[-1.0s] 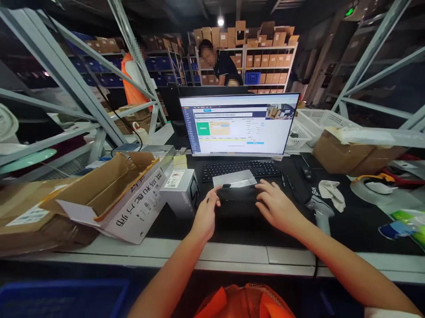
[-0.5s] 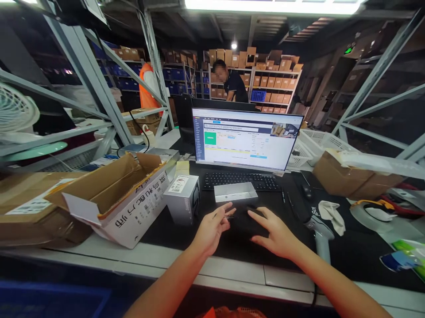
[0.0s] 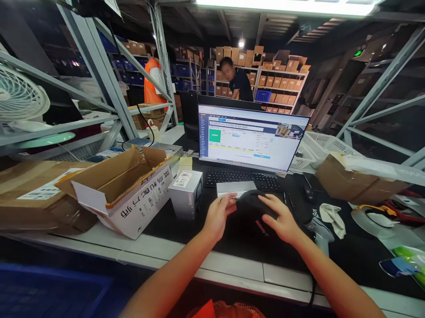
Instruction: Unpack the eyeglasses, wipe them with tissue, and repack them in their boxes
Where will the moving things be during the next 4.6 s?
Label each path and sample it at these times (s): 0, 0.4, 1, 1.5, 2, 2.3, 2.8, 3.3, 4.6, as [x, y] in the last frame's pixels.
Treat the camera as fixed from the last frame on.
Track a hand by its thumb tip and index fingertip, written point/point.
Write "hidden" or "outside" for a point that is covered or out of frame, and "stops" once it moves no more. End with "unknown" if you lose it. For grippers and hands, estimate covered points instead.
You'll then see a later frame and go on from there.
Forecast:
black Wakening glasses case: [252, 210] [250, 199] [245, 179] [238, 187] [246, 205] [243, 204] [242, 206] [268, 204] [262, 216]
open silver inner box tray: [236, 188] [236, 188] [236, 188] [236, 191] [244, 206] [242, 207] [243, 210] [268, 206] [260, 213]
silver box sleeve with glasses picture: [186, 193] [186, 193] [186, 193] [186, 193] [186, 193] [186, 193] [187, 189] [224, 184] [224, 193]
left hand: [231, 197]/[236, 196] [248, 195]/[245, 182] [234, 179]/[229, 173] [225, 183]/[224, 177] [230, 191]/[233, 189] [231, 186]/[233, 188] [198, 198]/[165, 183] [207, 176]/[209, 176] [216, 189]/[209, 184]
right hand: [262, 217]/[256, 198] [259, 192]/[256, 187] [263, 169]/[256, 168] [250, 180]/[247, 178] [259, 197]/[254, 193] [250, 203]/[245, 196] [238, 223]/[231, 198] [257, 216]/[272, 192] [282, 219]/[287, 206]

